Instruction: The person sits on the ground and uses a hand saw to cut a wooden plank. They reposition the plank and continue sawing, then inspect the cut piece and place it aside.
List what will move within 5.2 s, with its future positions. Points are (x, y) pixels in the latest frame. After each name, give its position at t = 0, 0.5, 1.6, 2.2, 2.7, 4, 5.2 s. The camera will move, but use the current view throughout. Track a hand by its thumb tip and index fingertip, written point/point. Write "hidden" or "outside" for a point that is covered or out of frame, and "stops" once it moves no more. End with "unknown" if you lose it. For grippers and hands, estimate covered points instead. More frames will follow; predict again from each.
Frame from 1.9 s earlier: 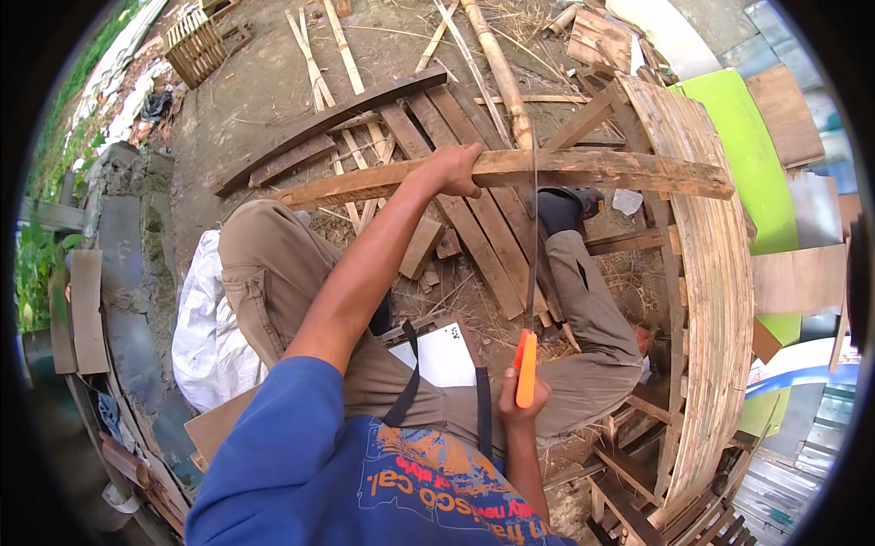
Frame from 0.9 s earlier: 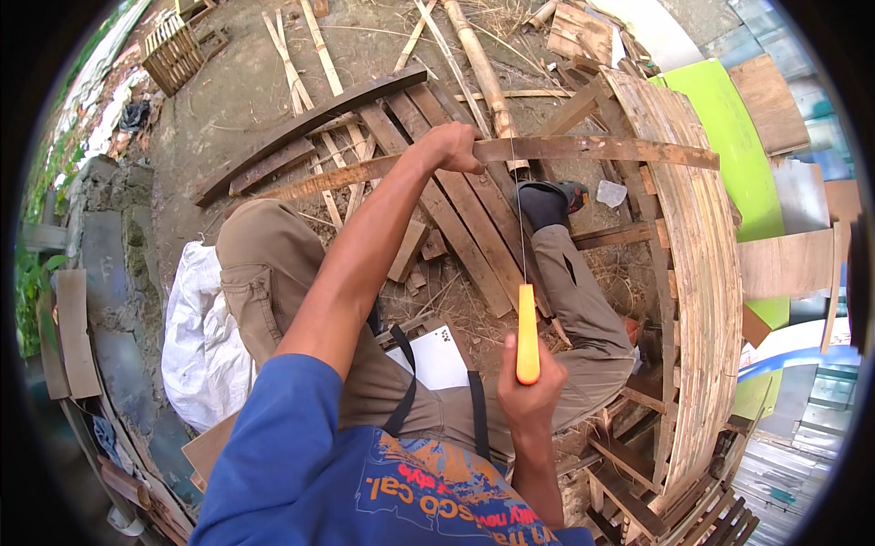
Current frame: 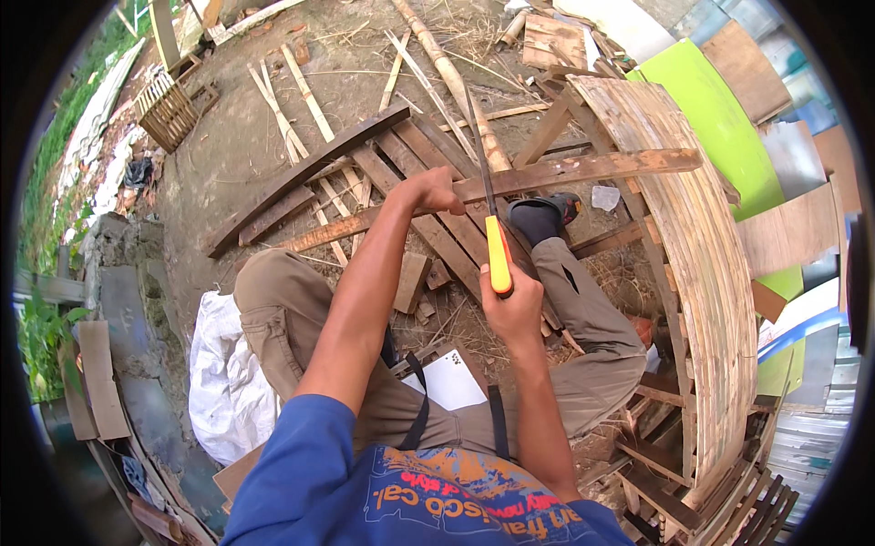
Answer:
hand saw with orange handle: (491, 205) (493, 226) (507, 241) (506, 232) (505, 221) (524, 285) (507, 222)
brown wooden plank: (479, 188) (483, 206) (518, 202) (516, 189) (517, 191) (510, 209) (510, 189)
left hand: (456, 214)/(457, 190) (460, 230)/(455, 218) (486, 237)/(460, 208) (482, 225)/(455, 206) (484, 224)/(466, 210) (494, 240)/(476, 212) (473, 167)/(452, 195)
right hand: (485, 270)/(493, 281) (479, 290)/(488, 298) (504, 303)/(515, 310) (501, 291)/(516, 301) (499, 277)/(510, 288) (516, 342)/(520, 343) (502, 278)/(508, 282)

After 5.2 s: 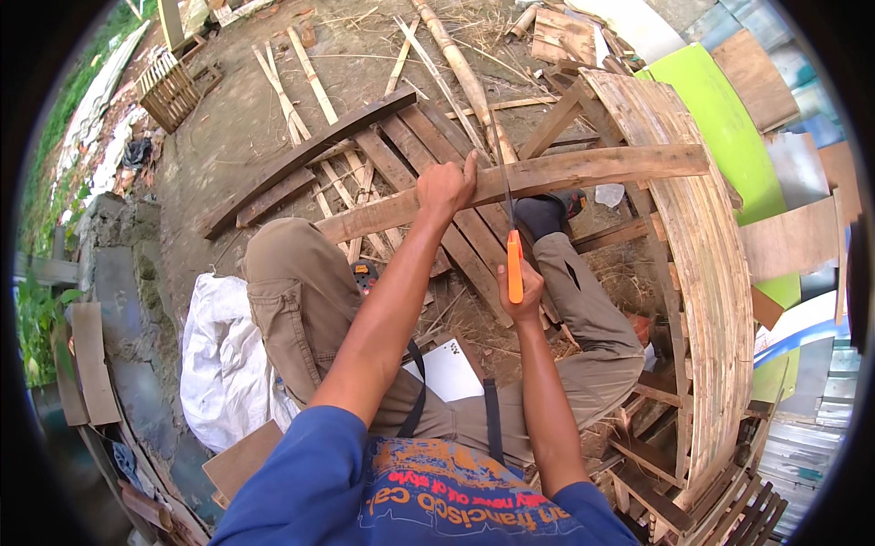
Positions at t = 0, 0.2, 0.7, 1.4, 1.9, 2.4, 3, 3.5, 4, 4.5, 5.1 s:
hand saw with orange handle: (509, 212) (510, 215) (523, 218) (510, 212) (516, 167) (508, 225) (564, 257) (603, 255) (570, 268) (571, 275) (564, 276)
brown wooden plank: (513, 179) (506, 178) (505, 182) (510, 177) (502, 181) (506, 172) (506, 176) (532, 174) (535, 171) (541, 174) (541, 174)
left hand: (476, 155)/(454, 183) (470, 156)/(450, 180) (468, 175)/(454, 192) (468, 158)/(450, 177) (468, 165)/(454, 182) (462, 161)/(444, 178) (464, 140)/(451, 144) (522, 140)/(508, 119) (529, 118)/(512, 100) (537, 116)/(512, 86) (461, 210)/(437, 183)
right hand: (502, 267)/(507, 272) (508, 264)/(514, 268) (520, 272)/(525, 278) (506, 262)/(516, 271) (521, 208)/(529, 226) (502, 266)/(507, 274) (535, 357)/(532, 364) (560, 359)/(555, 367) (542, 366)/(540, 379) (540, 371)/(537, 379) (538, 362)/(534, 373)

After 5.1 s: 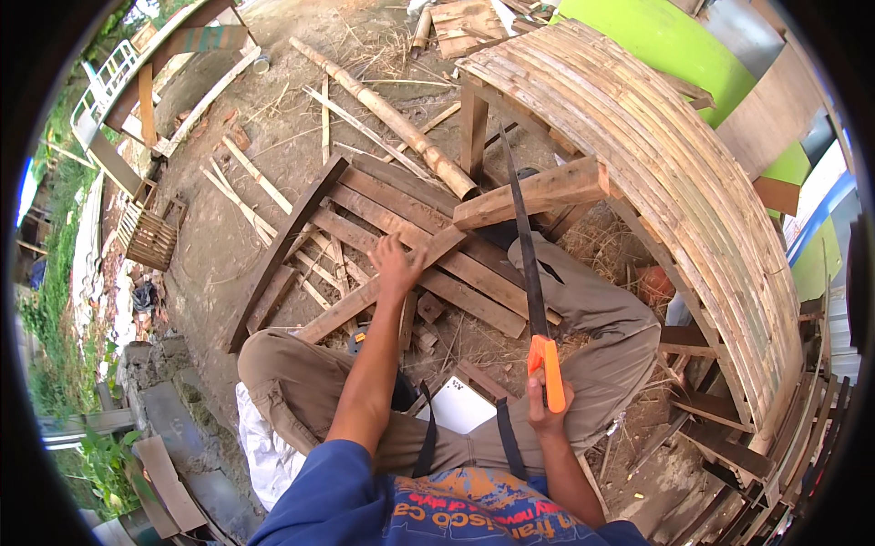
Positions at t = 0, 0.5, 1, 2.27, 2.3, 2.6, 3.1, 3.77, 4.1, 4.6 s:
hand saw with orange handle: (533, 280) (568, 285) (586, 295) (542, 312) stops
brown wooden plank: (533, 194) (545, 239) (519, 238) (433, 193) (448, 193) (599, 201) (767, 295) (783, 358) (811, 381) (745, 258)
machete with wooden handle: hidden hidden hidden hidden hidden hidden hidden (579, 338) (594, 368) (671, 406)
left hand: (426, 249)/(396, 232) (497, 247)/(505, 213) (502, 236)/(500, 219) (330, 267)/(323, 238) (338, 268)/(333, 237) (439, 289)/(442, 253) (591, 342)/(577, 295) (632, 356)/(625, 329) (688, 350)/(692, 314) (727, 223)/(720, 218)
right hand: (532, 378)/(534, 388) (548, 387)/(547, 390) (560, 381)/(559, 390) (493, 317)/(497, 313) (505, 316)/(507, 312) (632, 329)/(620, 337) (568, 320)/(577, 314) (582, 369)/(594, 357) (585, 410)/(593, 411) (613, 437)/(610, 441)

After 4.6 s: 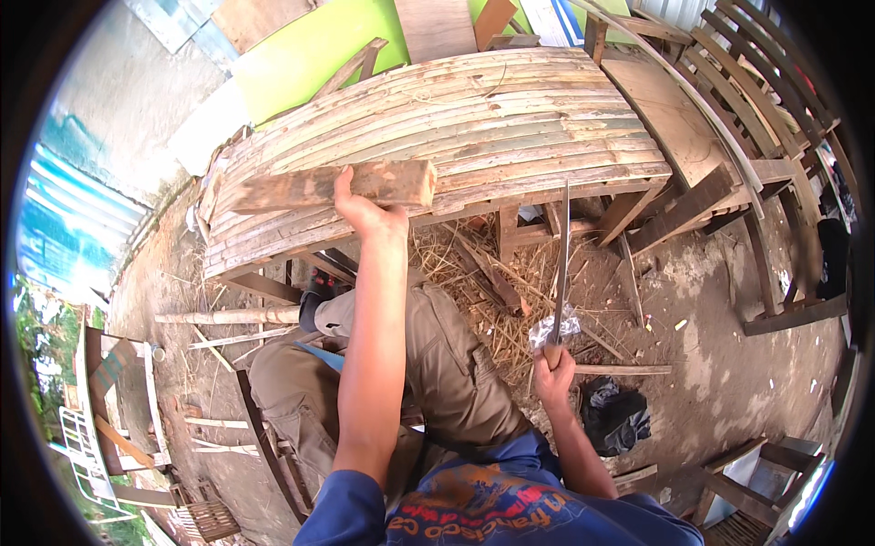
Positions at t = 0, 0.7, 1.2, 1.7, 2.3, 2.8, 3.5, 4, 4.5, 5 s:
brown wooden plank: (335, 188) (354, 195) (361, 191) (362, 185) (364, 178) (361, 197) stops
machete with wooden handle: (561, 273) (581, 240) (611, 277) (525, 286) (515, 295) (480, 184) (503, 190) (475, 220) (497, 196) (477, 226)
left hand: (348, 164)/(360, 158) (422, 167)/(410, 164) (449, 215)/(430, 173) (448, 211)/(433, 166) (449, 197)/(434, 153) (455, 212)/(421, 166) (457, 212)/(427, 163) stops
right hand: (537, 352)/(544, 355) (534, 337)/(540, 321) (526, 357)/(533, 346) (481, 375)/(492, 367) (491, 368)/(505, 368) (458, 261)/(476, 258) (466, 275)/(480, 277) (466, 285)/(479, 290) (469, 279)/(484, 285) (466, 294)/(478, 303)

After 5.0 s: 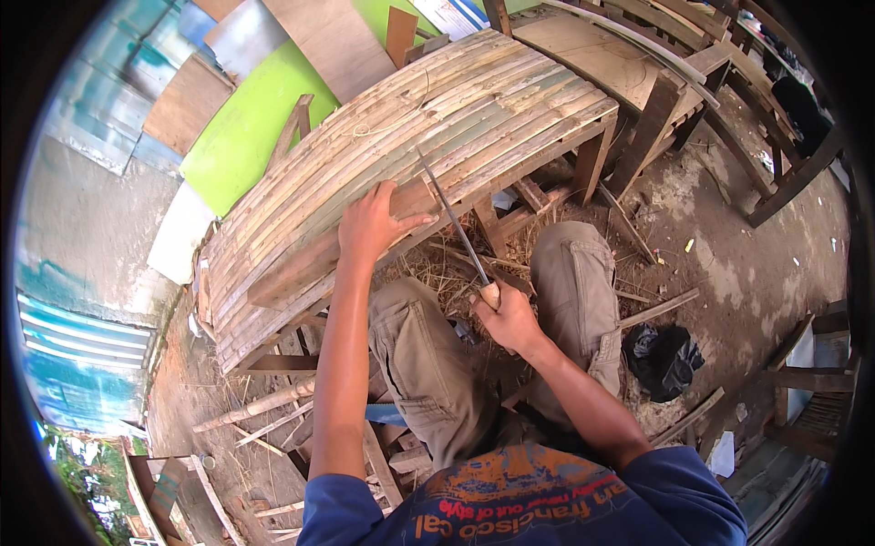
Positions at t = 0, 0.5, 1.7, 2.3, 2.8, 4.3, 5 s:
machete with wooden handle: (458, 229) (451, 218) (454, 212) (451, 213) (454, 216) (461, 225) (476, 222)
left hand: (432, 219)/(390, 186) (406, 190)/(391, 175) (403, 175)/(368, 211) (402, 178)/(369, 213) (399, 178)/(368, 216) (402, 183)/(374, 215) (406, 183)/(380, 212)

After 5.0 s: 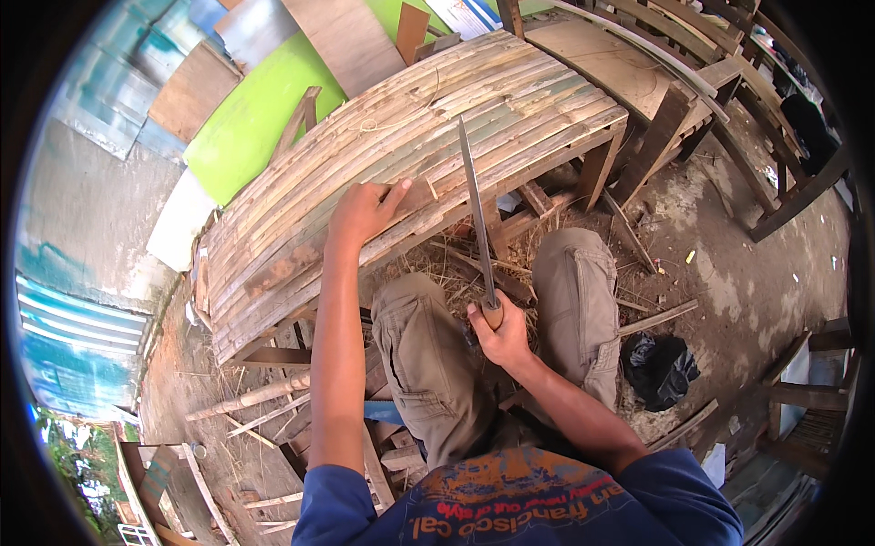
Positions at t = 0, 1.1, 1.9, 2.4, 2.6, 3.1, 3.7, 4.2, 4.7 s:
machete with wooden handle: (479, 225) (461, 219) (465, 223) (468, 216) (467, 215) (446, 181) (436, 194) (434, 201) (436, 203)
left hand: (410, 183)/(382, 211) (421, 223)/(387, 198) (417, 210)/(386, 183) (425, 213)/(388, 184) (430, 214)/(389, 187) (427, 226)/(388, 192) stops
right hand: (468, 310)/(477, 311) (469, 296)/(473, 292) (463, 290)/(466, 280) (461, 294)/(462, 290) (461, 293)/(463, 289) (457, 255)/(466, 258) (458, 257)/(472, 262) (455, 265)/(467, 265) (459, 267)/(470, 266)

